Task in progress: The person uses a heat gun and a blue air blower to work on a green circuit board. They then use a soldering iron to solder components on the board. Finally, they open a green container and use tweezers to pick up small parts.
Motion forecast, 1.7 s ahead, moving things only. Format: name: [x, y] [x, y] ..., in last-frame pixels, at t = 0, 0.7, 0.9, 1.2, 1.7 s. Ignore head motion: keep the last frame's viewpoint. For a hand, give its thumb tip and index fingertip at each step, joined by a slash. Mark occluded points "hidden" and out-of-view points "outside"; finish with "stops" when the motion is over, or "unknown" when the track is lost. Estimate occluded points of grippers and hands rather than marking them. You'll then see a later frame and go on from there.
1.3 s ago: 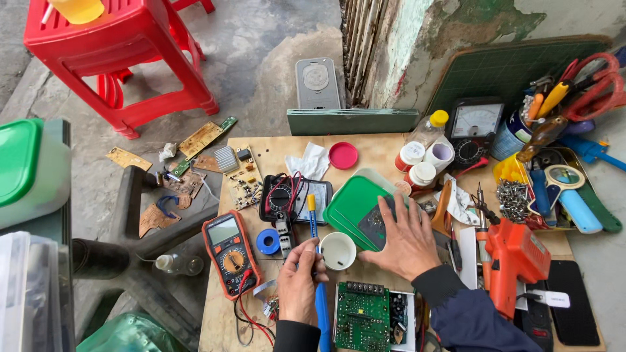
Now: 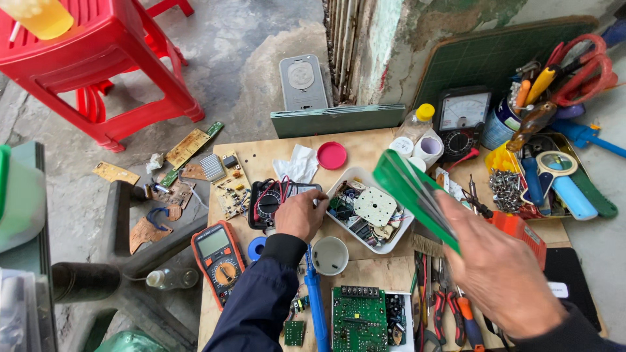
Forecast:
green plastic lid with thin metal plates: [419, 198] [451, 192] [453, 191] [444, 185] [443, 185]
left hand: [326, 202]/[324, 202] [328, 179]/[315, 189] [339, 191]/[324, 205] [380, 222]/[376, 202] [370, 202]/[377, 197]
right hand: [445, 250]/[438, 193] [467, 234]/[471, 188] [468, 228]/[474, 185] [455, 227]/[465, 182] [452, 230]/[462, 184]

